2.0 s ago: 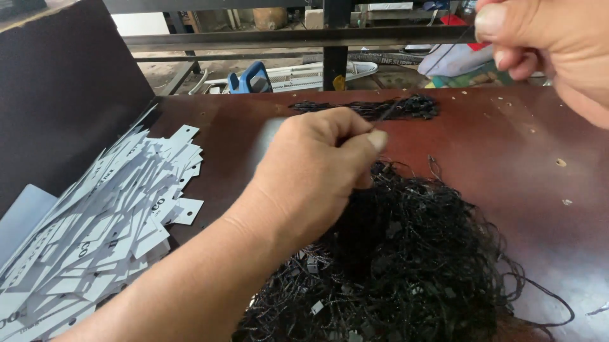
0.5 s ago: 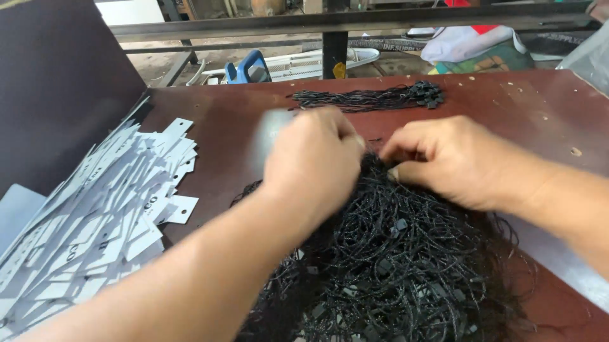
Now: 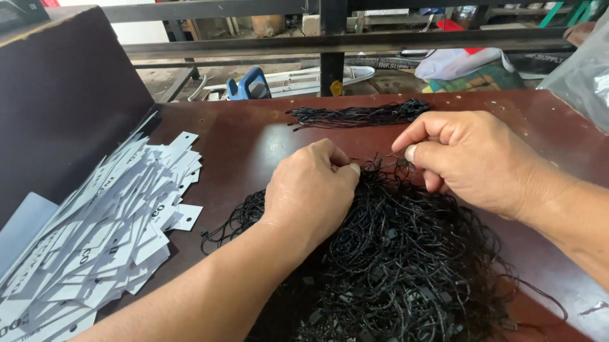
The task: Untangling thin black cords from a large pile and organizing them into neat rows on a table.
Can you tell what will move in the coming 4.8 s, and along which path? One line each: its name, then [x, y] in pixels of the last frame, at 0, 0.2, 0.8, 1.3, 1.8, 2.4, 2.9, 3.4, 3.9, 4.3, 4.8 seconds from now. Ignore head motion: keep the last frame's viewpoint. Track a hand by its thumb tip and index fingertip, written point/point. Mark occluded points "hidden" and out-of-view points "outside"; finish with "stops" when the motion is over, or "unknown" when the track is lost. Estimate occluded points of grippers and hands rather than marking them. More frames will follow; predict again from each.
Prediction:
thin black cord with tag lock: [385, 164] [380, 156] [409, 125] [404, 124] [412, 159] [412, 102] [422, 151] [398, 168] [415, 112] [365, 125] [357, 133]
left hand: [348, 168]/[346, 175] [343, 162]/[343, 164] [397, 138]/[397, 150] [359, 161]/[358, 172] [395, 156]/[377, 122] [364, 102]/[347, 114] [325, 104]/[319, 139] [270, 121]/[270, 128] [406, 139]/[398, 151] [288, 127]/[293, 137] [284, 126]/[289, 133]
right hand: [412, 152]/[396, 161] [417, 142]/[405, 147] [441, 99]/[416, 94] [460, 90]/[446, 82] [428, 155]/[420, 143] [461, 111]/[452, 95] [454, 122]/[445, 129] [453, 144]/[436, 144] [432, 84]/[428, 80] [441, 122]/[441, 125] [421, 125]/[420, 129]

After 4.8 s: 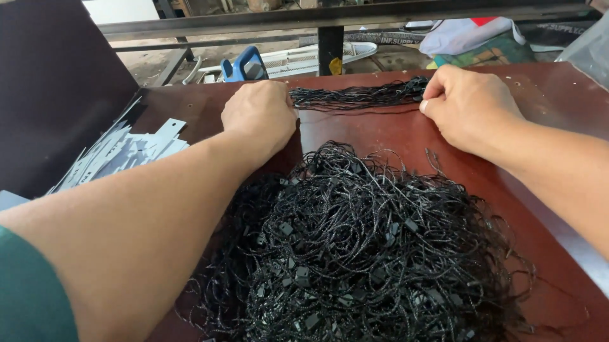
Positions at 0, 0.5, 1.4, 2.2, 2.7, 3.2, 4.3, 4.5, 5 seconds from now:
thin black cord with tag lock: hidden hidden hidden [361, 155] [392, 146] [424, 123] [409, 147] [406, 137] [425, 154]
thin black cord with tag lock: hidden hidden hidden hidden [431, 179] [450, 134] hidden hidden hidden
left hand: [280, 106]/[286, 114] [310, 137]/[319, 142] [324, 160]/[321, 156] [348, 183]/[337, 159] [350, 187]/[340, 161] [350, 162]/[333, 136] [408, 153]/[406, 158] [381, 148]/[376, 165] [425, 165]/[419, 148]
right hand: [431, 101]/[429, 106] [442, 117]/[436, 123] [430, 186]/[420, 185] [372, 150]/[360, 151] [431, 133]/[411, 135] [483, 87]/[458, 81] [414, 128]/[411, 152] [429, 124]/[427, 141] [432, 137]/[421, 136]

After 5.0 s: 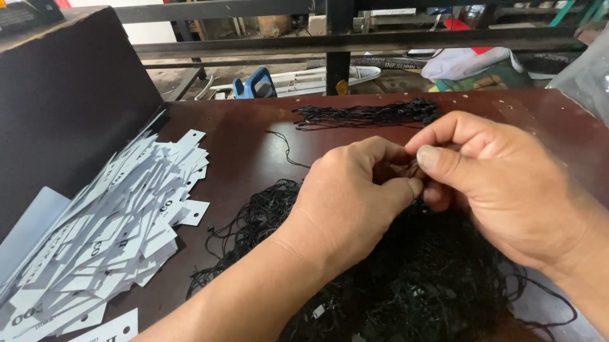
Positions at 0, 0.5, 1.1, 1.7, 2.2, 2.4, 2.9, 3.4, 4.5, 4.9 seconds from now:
thin black cord with tag lock: [415, 169] [411, 126] [418, 92] [367, 125] [361, 128] [362, 128] hidden hidden hidden hidden
thin black cord with tag lock: hidden hidden [410, 153] [410, 153] [410, 153] [410, 153] [411, 153] [436, 110] [371, 127] hidden
left hand: [414, 178]/[410, 164] [386, 132]/[376, 158] [403, 93]/[387, 117] [296, 121]/[302, 130] [294, 125]/[295, 128] [294, 122]/[297, 123] [354, 188]/[351, 191] [432, 127]/[430, 118] [308, 120]/[307, 121] [351, 169]/[351, 175]
right hand: [422, 155]/[412, 154] [441, 114]/[437, 114] [430, 92]/[424, 111] [438, 130]/[432, 128] [421, 121]/[420, 125] [448, 125]/[440, 128] [454, 162]/[459, 157] [447, 85]/[446, 87] [426, 121]/[429, 116] [403, 184]/[407, 186]

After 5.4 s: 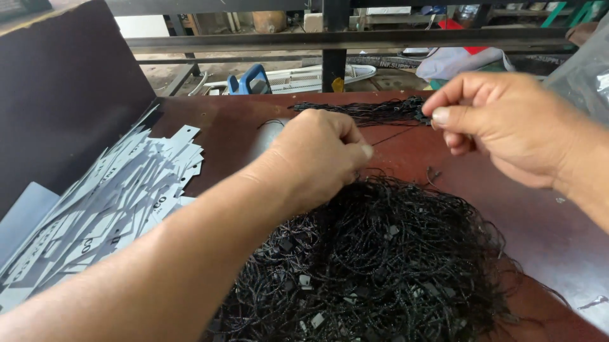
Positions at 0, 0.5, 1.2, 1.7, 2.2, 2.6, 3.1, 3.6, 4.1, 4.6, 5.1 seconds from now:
thin black cord with tag lock: [395, 136] [371, 133] [366, 123] [364, 126] hidden hidden hidden hidden hidden hidden hidden
thin black cord with tag lock: hidden hidden hidden hidden hidden hidden [431, 173] [446, 114] [370, 137] [369, 120] hidden
left hand: [366, 156]/[363, 169] [302, 117]/[298, 126] [296, 121]/[293, 125] [311, 154]/[322, 156] [299, 161]/[316, 151] [306, 166]/[322, 161] [329, 160]/[330, 147] [409, 144]/[400, 160] [295, 126]/[304, 135] [288, 118]/[295, 124] [255, 156]/[264, 153]
right hand: [439, 121]/[430, 113] [445, 149]/[438, 150] [424, 121]/[432, 121] [419, 185]/[416, 192] [428, 198]/[429, 206] [416, 186]/[402, 181] [450, 148]/[437, 143] [495, 73]/[498, 75] [439, 128]/[434, 135] [434, 110]/[436, 120] [448, 139]/[439, 140]

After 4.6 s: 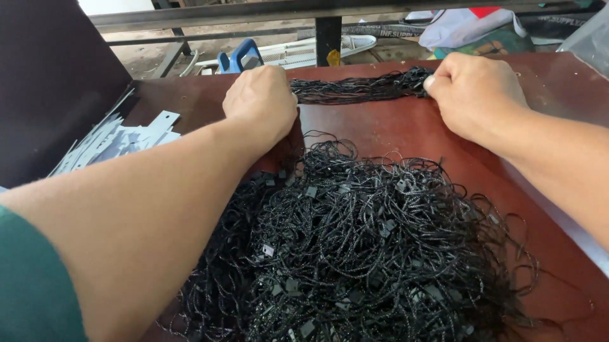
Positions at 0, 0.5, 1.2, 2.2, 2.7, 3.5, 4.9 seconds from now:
thin black cord with tag lock: hidden hidden [344, 126] [361, 108] [359, 99] [356, 101] hidden
left hand: [271, 99]/[279, 106] [231, 145]/[242, 140] [325, 111]/[326, 128] [277, 111]/[297, 113] [281, 94]/[289, 99] [282, 101]/[287, 106] [273, 79]/[278, 81]
right hand: [434, 83]/[437, 94] [450, 117]/[439, 118] [359, 123]/[334, 107] [427, 105]/[421, 109] [428, 95]/[425, 98] [436, 94]/[420, 99] [451, 81]/[439, 66]

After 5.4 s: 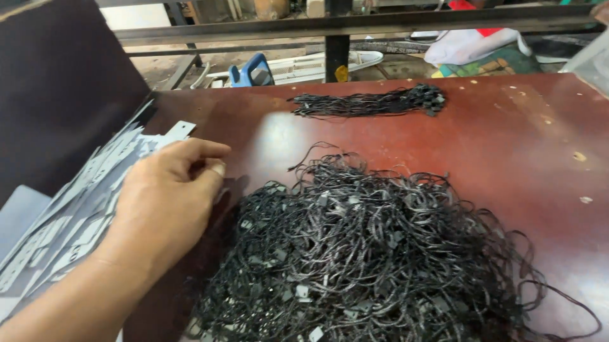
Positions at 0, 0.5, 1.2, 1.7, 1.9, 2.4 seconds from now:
thin black cord with tag lock: hidden [262, 166] [328, 96] [370, 123] [373, 119] hidden
left hand: [214, 168]/[230, 156] [254, 164]/[256, 166] [280, 140]/[283, 147] [290, 121]/[303, 128] [293, 113]/[299, 121] [270, 165]/[277, 168]

